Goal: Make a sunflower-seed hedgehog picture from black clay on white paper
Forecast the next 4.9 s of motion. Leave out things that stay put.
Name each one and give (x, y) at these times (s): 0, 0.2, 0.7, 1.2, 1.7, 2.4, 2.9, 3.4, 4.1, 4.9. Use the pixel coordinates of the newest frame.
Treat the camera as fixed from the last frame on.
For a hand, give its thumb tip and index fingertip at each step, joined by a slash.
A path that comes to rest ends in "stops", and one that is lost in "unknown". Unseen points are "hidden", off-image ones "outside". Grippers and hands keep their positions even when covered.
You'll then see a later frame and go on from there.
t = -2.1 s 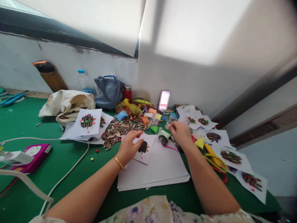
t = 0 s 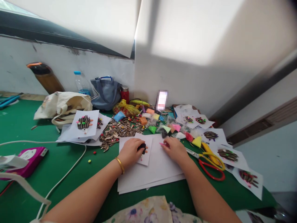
pink clay sculpting tool: (164, 145) (164, 146) (157, 142) (152, 145) (150, 147) (150, 147) (149, 148) (149, 150) (149, 151) (159, 147)
right hand: (163, 145)/(165, 143) (165, 148)/(166, 147) (160, 142)/(158, 143) (155, 145)/(152, 146) (152, 147)/(151, 149) (153, 147)/(152, 147) (152, 148)/(151, 149) (152, 152)/(151, 153) (152, 151)/(151, 153) (163, 145)/(161, 147)

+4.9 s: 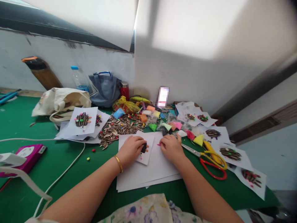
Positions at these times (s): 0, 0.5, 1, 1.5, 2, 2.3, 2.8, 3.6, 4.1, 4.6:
pink clay sculpting tool: (159, 145) (172, 145) stops
left hand: (144, 145)/(148, 143) (136, 138)/(140, 136) (136, 136)/(139, 134) (146, 147)/(145, 136) (144, 165)/(145, 141) (144, 161)/(145, 139) (144, 156)/(142, 140) stops
right hand: (163, 143)/(161, 145) (158, 148)/(150, 144) (153, 151)/(149, 144) (151, 155)/(149, 143) (151, 155)/(150, 141) (150, 157)/(149, 141) (149, 146)/(145, 143) (149, 146)/(143, 141) (147, 148)/(141, 141) (150, 147)/(144, 141)

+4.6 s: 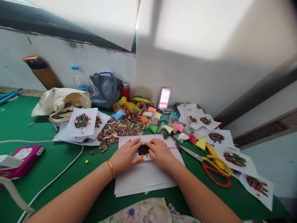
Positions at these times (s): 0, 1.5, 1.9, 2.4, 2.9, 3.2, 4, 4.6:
small white card with black clay hedgehog: (143, 150) (146, 150) (147, 151) (148, 154) (149, 153) (148, 153) (131, 168) (131, 168)
handful of sunflower seeds: hidden hidden hidden hidden (125, 122) (117, 115) (130, 133) (131, 136)
left hand: (144, 160)/(144, 144) (140, 163)/(144, 154) (133, 143)/(134, 136) (135, 128)/(132, 121) (132, 121)/(129, 124) (120, 108)/(121, 113) (129, 127)/(131, 129) (132, 128)/(133, 131)
right hand: (150, 150)/(144, 144) (153, 154)/(146, 149) (156, 146)/(151, 138) (155, 146)/(150, 138) (155, 146)/(150, 138) (155, 146)/(150, 139) (128, 145)/(126, 144) (139, 135)/(137, 135)

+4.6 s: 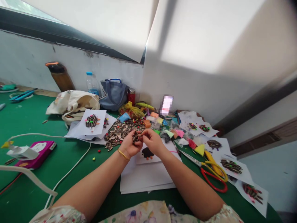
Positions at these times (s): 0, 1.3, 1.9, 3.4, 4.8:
handful of sunflower seeds: (136, 138) (138, 140) (134, 143) hidden (139, 150)
striped sunflower seed: (141, 134) (144, 135) (147, 151) (145, 152) hidden
right hand: (144, 137)/(142, 136) (147, 136)/(145, 135) (150, 151)/(147, 153) (147, 153)/(146, 155) (149, 143)/(147, 142)

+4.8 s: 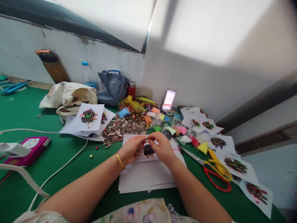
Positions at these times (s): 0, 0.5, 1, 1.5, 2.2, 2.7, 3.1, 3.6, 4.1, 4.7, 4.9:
handful of sunflower seeds: (139, 147) (134, 142) hidden hidden hidden hidden hidden (139, 146) (141, 147) (139, 147) hidden
striped sunflower seed: (146, 139) (147, 145) (146, 147) (145, 147) (145, 147) (144, 147) (145, 148) hidden hidden hidden hidden
left hand: (148, 136)/(144, 142) (138, 129)/(137, 134) (145, 140)/(140, 144) (142, 146)/(139, 147) (142, 147)/(139, 149) (142, 148)/(139, 148) (143, 146)/(138, 147) (144, 132)/(143, 142) (144, 134)/(144, 144) (146, 135)/(143, 145) (143, 139)/(142, 144)
right hand: (149, 140)/(147, 139) (149, 144)/(147, 146) (148, 145)/(147, 147) (147, 146)/(147, 147) (147, 146)/(146, 148) (145, 152)/(146, 150) (149, 144)/(147, 145) (146, 143)/(142, 139) (148, 141)/(145, 143) stops

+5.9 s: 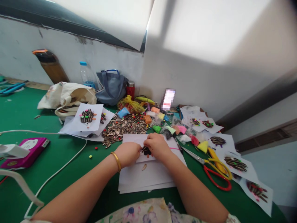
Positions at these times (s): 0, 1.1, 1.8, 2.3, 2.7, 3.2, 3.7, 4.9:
left hand: (139, 151)/(139, 155) (139, 143)/(142, 140) (141, 146)/(144, 146) (142, 148)/(145, 147) (142, 148)/(143, 149) (142, 146)/(144, 143) (141, 133)/(143, 136) (135, 130)/(137, 134)
right hand: (146, 146)/(145, 147) (154, 140)/(153, 142) (149, 140)/(147, 141) (149, 140)/(147, 142) (148, 140)/(147, 143) (150, 139)/(148, 140) (145, 163)/(145, 162) (135, 146)/(135, 141)

